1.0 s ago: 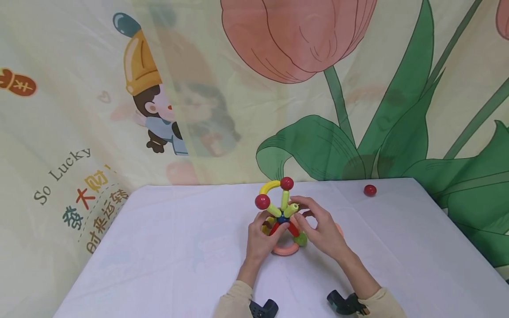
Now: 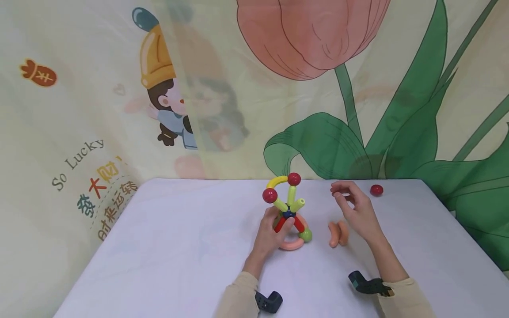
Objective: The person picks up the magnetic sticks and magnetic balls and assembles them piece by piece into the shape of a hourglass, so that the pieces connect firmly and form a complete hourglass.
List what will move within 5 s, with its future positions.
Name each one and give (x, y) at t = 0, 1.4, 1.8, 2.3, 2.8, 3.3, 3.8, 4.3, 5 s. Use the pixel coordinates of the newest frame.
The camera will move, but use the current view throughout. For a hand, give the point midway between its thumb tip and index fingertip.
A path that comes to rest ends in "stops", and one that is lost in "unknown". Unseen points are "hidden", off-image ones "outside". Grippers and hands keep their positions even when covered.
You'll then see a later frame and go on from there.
red magnetic ball: (376, 190) (376, 191) (376, 191) (376, 196) (375, 196) (378, 194) (363, 190) (349, 187) (337, 188)
left hand: (290, 212) (283, 210) (272, 204) (281, 209) (286, 211) (289, 215) (290, 221) stops
right hand: (333, 191) (379, 184) (373, 190) (376, 193) (378, 192) (381, 189) (365, 185) (349, 184) (337, 186)

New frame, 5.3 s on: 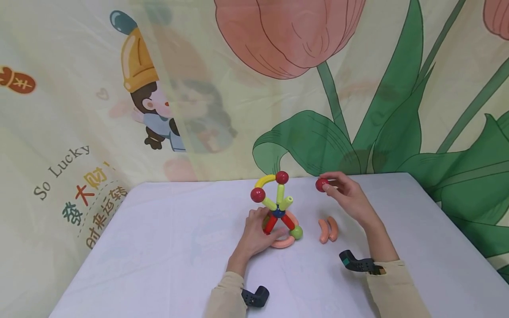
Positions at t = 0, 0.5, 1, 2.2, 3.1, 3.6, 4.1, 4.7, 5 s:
red magnetic ball: (321, 185) (316, 186) (312, 187) (294, 195) stops
left hand: (280, 219) (277, 216) (276, 215) (280, 205) stops
right hand: (321, 182) (315, 185) (311, 186) (292, 199) (295, 194) (304, 195) (310, 204) (326, 218) (328, 223)

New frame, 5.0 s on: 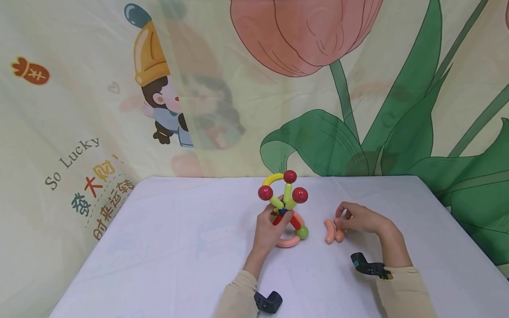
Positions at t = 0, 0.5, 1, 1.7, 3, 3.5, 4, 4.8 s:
curved pink magnetic stick: (340, 231) (341, 230) (344, 225) (332, 203) (319, 195) (317, 196) (316, 195) (314, 193)
right hand: (335, 224) (338, 225) (338, 219) (326, 198) (313, 190) (312, 192) (313, 195) (314, 190)

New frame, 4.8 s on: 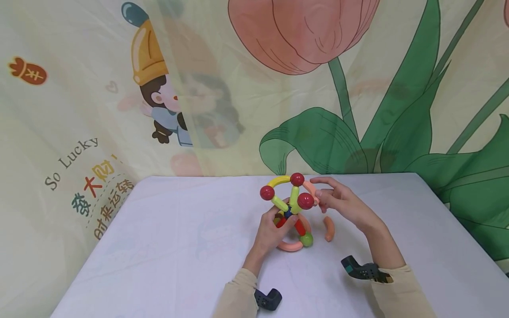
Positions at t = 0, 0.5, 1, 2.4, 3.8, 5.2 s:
magnetic stick-and-ball hourglass structure: (289, 212) (288, 212) (289, 212) (291, 208) (283, 203) (283, 204)
red magnetic ball: (305, 201) (305, 201) (306, 202) (307, 194) (298, 185) (298, 184)
curved pink magnetic stick: (313, 191) (312, 191) (312, 190) (304, 181) (287, 174) (284, 174)
curved pink magnetic stick: (330, 228) (330, 228) (330, 228) (330, 228) (330, 231) (320, 213)
left hand: (293, 209) (293, 209) (293, 209) (289, 202) (283, 200) (283, 202)
right hand: (313, 188) (312, 187) (310, 187) (311, 189) (328, 234) (316, 218)

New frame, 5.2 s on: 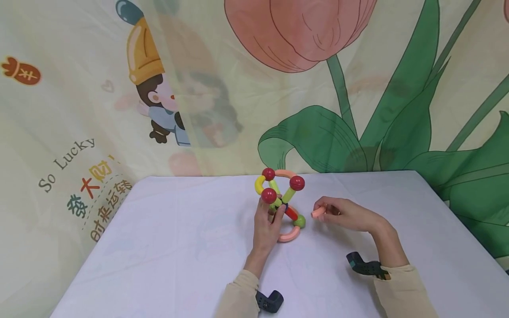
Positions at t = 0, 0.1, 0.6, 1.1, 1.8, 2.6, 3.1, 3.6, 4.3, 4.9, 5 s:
curved pink magnetic stick: (320, 212) (319, 210) (311, 207) (305, 206) (299, 206) (296, 204) (295, 201) (295, 198) stops
right hand: (316, 217) (315, 216) (307, 214) (301, 212) (295, 211) (293, 210) (291, 207) (291, 204) (291, 200) stops

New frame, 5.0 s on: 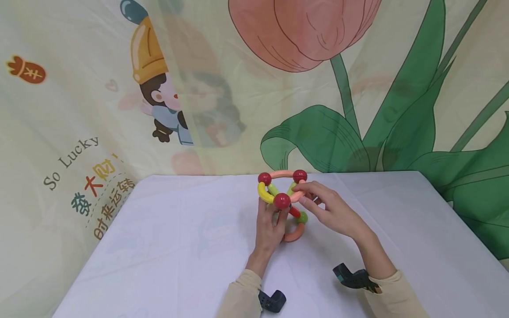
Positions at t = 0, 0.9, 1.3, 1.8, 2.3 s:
red magnetic ball: (300, 178) (300, 177) (303, 178) (307, 183) (308, 188)
curved pink magnetic stick: (282, 174) (282, 174) (285, 174) (291, 175) (295, 176)
right hand: (295, 198) (302, 178) (302, 182) (307, 183) (306, 189)

